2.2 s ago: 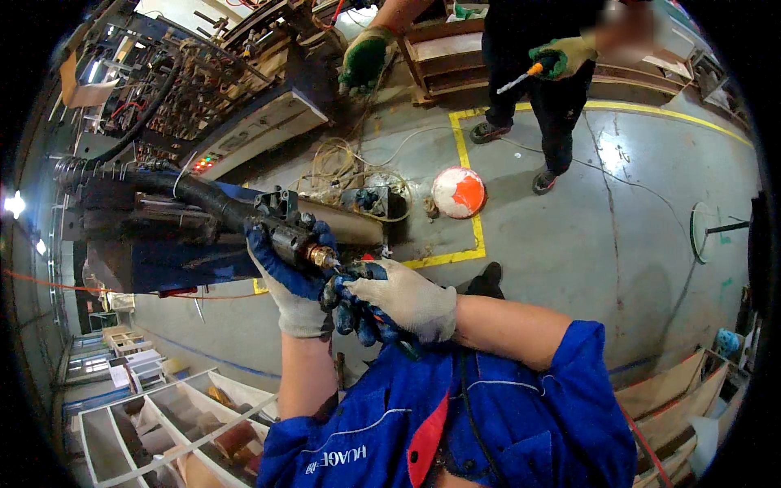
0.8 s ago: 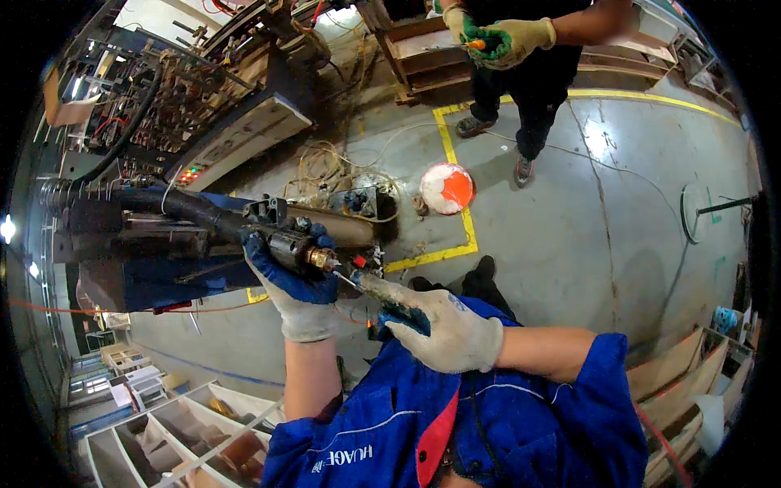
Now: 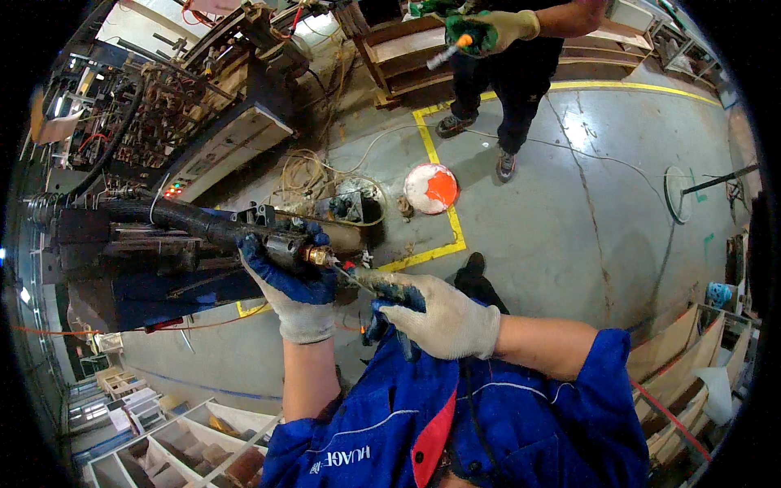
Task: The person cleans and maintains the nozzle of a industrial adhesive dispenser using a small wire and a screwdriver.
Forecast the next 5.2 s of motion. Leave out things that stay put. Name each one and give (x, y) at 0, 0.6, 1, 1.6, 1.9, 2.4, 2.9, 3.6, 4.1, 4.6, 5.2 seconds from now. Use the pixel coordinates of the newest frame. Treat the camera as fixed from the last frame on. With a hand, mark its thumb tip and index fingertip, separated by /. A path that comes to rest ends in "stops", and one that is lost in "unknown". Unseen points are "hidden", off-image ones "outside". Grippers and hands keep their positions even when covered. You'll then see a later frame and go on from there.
black adhesive dispenser head with hose and brass fitting: (287, 250) (293, 242) (289, 241) (289, 239) (289, 241) (289, 241) (295, 232) (288, 231) (287, 232) (287, 233) (281, 231)
thin screwdriver with dark handle: (367, 290) (356, 277) (366, 282) (367, 287) (366, 286) (362, 284) (359, 270) (354, 276) (346, 263) hidden hidden
small metal nozzle tip: (332, 259) (336, 251) (332, 252) (332, 251) (331, 251) (332, 252) (336, 241) (329, 240) (330, 238) (326, 240) (321, 241)
left hand: (250, 235)/(273, 211) (256, 231)/(280, 207) (254, 228)/(282, 204) (256, 231)/(283, 204) (255, 232)/(281, 207) (256, 232)/(282, 208) (263, 222)/(289, 204) (256, 224)/(288, 202) (253, 226)/(288, 201) (254, 226)/(286, 201) (247, 222)/(280, 201)
right hand: (385, 312)/(358, 282) (361, 289)/(342, 276) (375, 296)/(355, 276) (377, 303)/(355, 283) (377, 303)/(354, 286) (371, 294)/(350, 286) (361, 277)/(343, 266) (358, 286)/(348, 250) (347, 278)/(350, 233) (345, 273)/(334, 236) (361, 265)/(368, 204)

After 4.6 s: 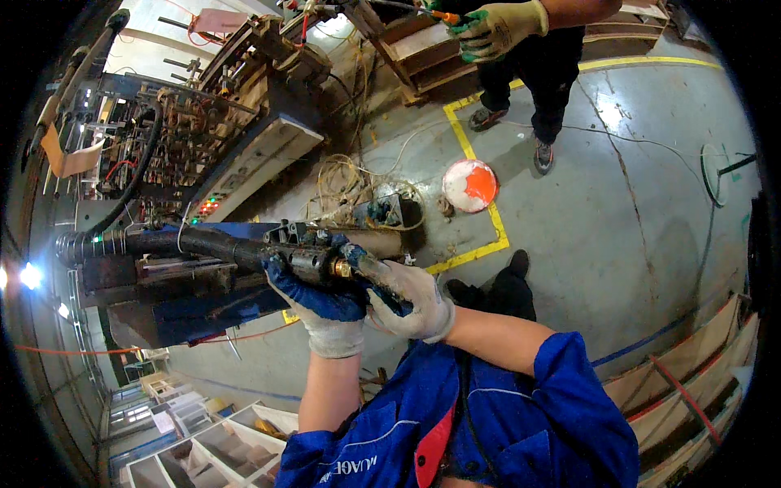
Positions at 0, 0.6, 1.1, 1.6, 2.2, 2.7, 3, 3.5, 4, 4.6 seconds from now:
black adhesive dispenser head with hose and brass fitting: (309, 262) (304, 258) (310, 265) (310, 275) (309, 283) (302, 275) (280, 275) (272, 269) (287, 255) (306, 248)
thin screwdriver with dark handle: hidden hidden hidden hidden hidden hidden (456, 299) (384, 322) (384, 305) (374, 285)
small metal nozzle tip: (352, 264) (347, 266) (354, 272) (356, 281) (355, 288) (361, 302) (366, 311) (374, 329) (368, 317) (359, 292)
left hand: (273, 258)/(305, 228) (267, 253)/(300, 226) (266, 260)/(300, 234) (270, 271)/(301, 236) (263, 273)/(294, 239) (251, 271)/(289, 239) (235, 272)/(278, 239) (222, 267)/(273, 232) (233, 259)/(287, 222) (268, 249)/(306, 220)
right hand: (373, 298)/(358, 262) (385, 295)/(388, 230) (379, 299)/(364, 268) (366, 297)/(366, 268) (374, 322)/(364, 293) (410, 316)/(405, 284) (453, 312)/(446, 314) (408, 343)/(391, 323) (399, 320)/(387, 332) (369, 293)/(363, 305)

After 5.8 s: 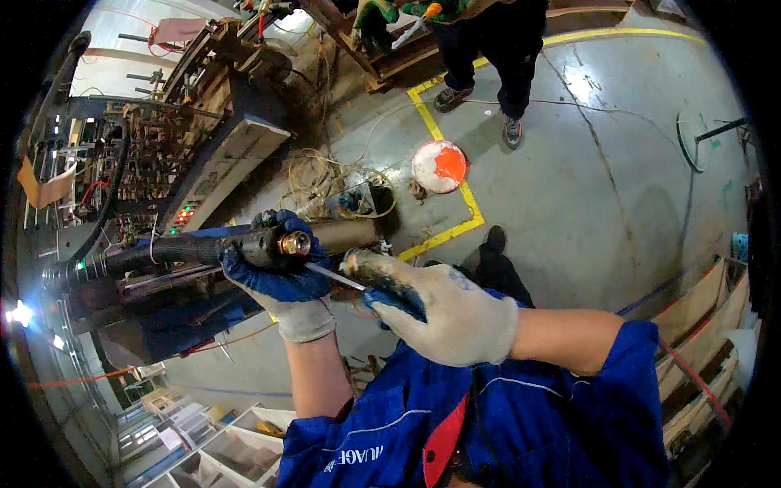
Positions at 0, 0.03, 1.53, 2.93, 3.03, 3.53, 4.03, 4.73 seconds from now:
black adhesive dispenser head with hose and brass fitting: (262, 246) (261, 245) (251, 236) (237, 238) (232, 242) (227, 266) (235, 272) (245, 253)
thin screwdriver with dark handle: (361, 288) (358, 291) (311, 250) (299, 254) (293, 255) (297, 267) (305, 272) (309, 268)
small metal nozzle tip: (348, 265) (345, 269) (310, 264) (299, 266) (296, 270) (304, 275) (312, 280) (310, 278)
left hand: (233, 254)/(264, 217) (232, 253)/(263, 217) (214, 238)/(250, 204) (204, 249)/(238, 209) (202, 251)/(234, 213) (193, 279)/(229, 236) (201, 283)/(234, 245) (204, 264)/(245, 222)
right hand: (386, 305)/(362, 270) (382, 305)/(359, 270) (342, 301)/(325, 269) (336, 308)/(320, 271) (338, 306)/(317, 271) (356, 285)/(317, 272) (363, 276)/(329, 275) (354, 311)/(329, 276)

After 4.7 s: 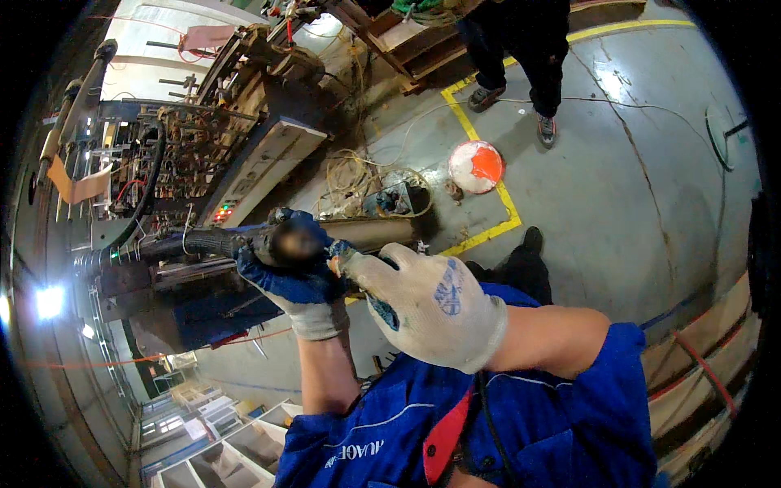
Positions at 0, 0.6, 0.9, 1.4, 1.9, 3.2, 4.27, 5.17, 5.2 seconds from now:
black adhesive dispenser head with hose and brass fitting: (276, 243) (266, 251) (264, 263) (268, 288) (268, 275) (275, 286) (285, 273) (277, 266) (279, 265)
thin screwdriver with dark handle: (334, 254) (321, 250) (315, 259) (312, 280) (332, 268) (325, 280) (333, 277) (342, 275) (342, 274)
small metal nozzle tip: (334, 264) (331, 258) (331, 265) (326, 283) (346, 280) (335, 284) hidden (344, 271) (346, 269)
left hand: (235, 252)/(276, 214) (236, 256)/(269, 230) (232, 266)/(265, 241) (229, 294)/(261, 254) (233, 272)/(258, 236) (235, 285)/(265, 243) (245, 267)/(272, 231) stops
right hand: (377, 298)/(353, 262) (375, 285)/(346, 257) (381, 275)/(341, 263) (383, 264)/(339, 273) (409, 292)/(354, 271) (393, 273)/(348, 279) (381, 282)/(365, 272) (383, 298)/(352, 275) (381, 296)/(351, 274)

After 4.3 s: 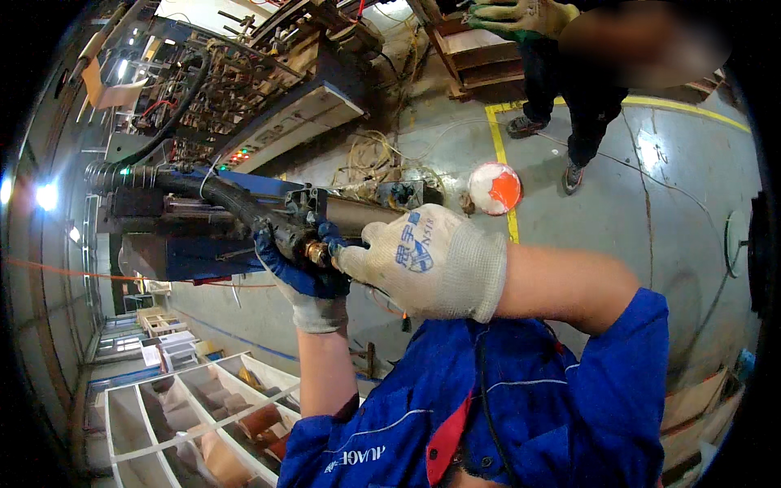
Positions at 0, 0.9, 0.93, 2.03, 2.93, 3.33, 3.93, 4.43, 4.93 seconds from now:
black adhesive dispenser head with hose and brass fitting: (294, 240) (289, 232) (291, 231) (306, 191) (317, 189) (316, 194) stops
thin screwdriver with dark handle: (342, 260) (349, 260) (350, 259) (356, 223) (359, 219) (373, 230) (370, 245) (368, 237) (399, 234)
small metal nozzle tip: hidden (353, 257) (355, 256) (362, 220) (359, 181) (369, 204) (351, 228) (352, 219) hidden
left hand: (259, 225)/(292, 198) (255, 222)/(291, 195) (256, 222)/(293, 196) (275, 185)/(323, 164) (281, 186)/(324, 161) (283, 192)/(321, 164) (286, 195)/(325, 173) (281, 190)/(330, 171) (287, 195)/(323, 170)
right hand: (384, 277)/(371, 264) (380, 290)/(358, 262) (379, 288)/(358, 261) (365, 253)/(361, 232) (364, 227)/(365, 187) (376, 233)/(375, 210) (365, 230)/(372, 226) (365, 232)/(363, 219) (370, 227)/(365, 187)

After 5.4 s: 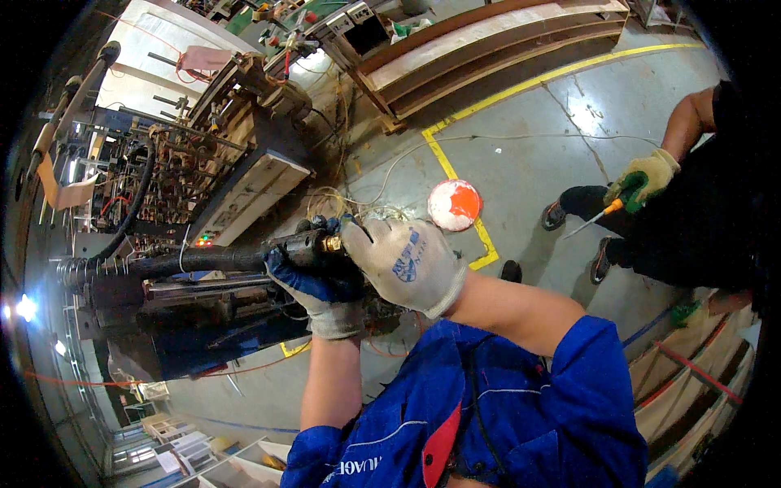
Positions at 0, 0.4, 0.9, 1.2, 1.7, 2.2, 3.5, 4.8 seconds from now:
black adhesive dispenser head with hose and brass fitting: (304, 249) (307, 248) (309, 252) (310, 253) (311, 253) (310, 255) (249, 296) (325, 278)
thin screwdriver with dark handle: (430, 241) (457, 227) hidden hidden hidden hidden (420, 292) hidden
left hand: (273, 251)/(304, 221) (270, 253)/(303, 220) (272, 254)/(310, 224) (272, 256)/(309, 224) (273, 254)/(308, 226) (270, 257)/(311, 228) (215, 296)/(243, 259) (288, 279)/(310, 247)
right hand: (366, 257)/(357, 232) (362, 255)/(361, 239) (370, 259)/(368, 227) (368, 270)/(359, 234) (359, 266)/(354, 238) (365, 275)/(356, 241) (448, 302)/(429, 267) (365, 291)/(350, 247)

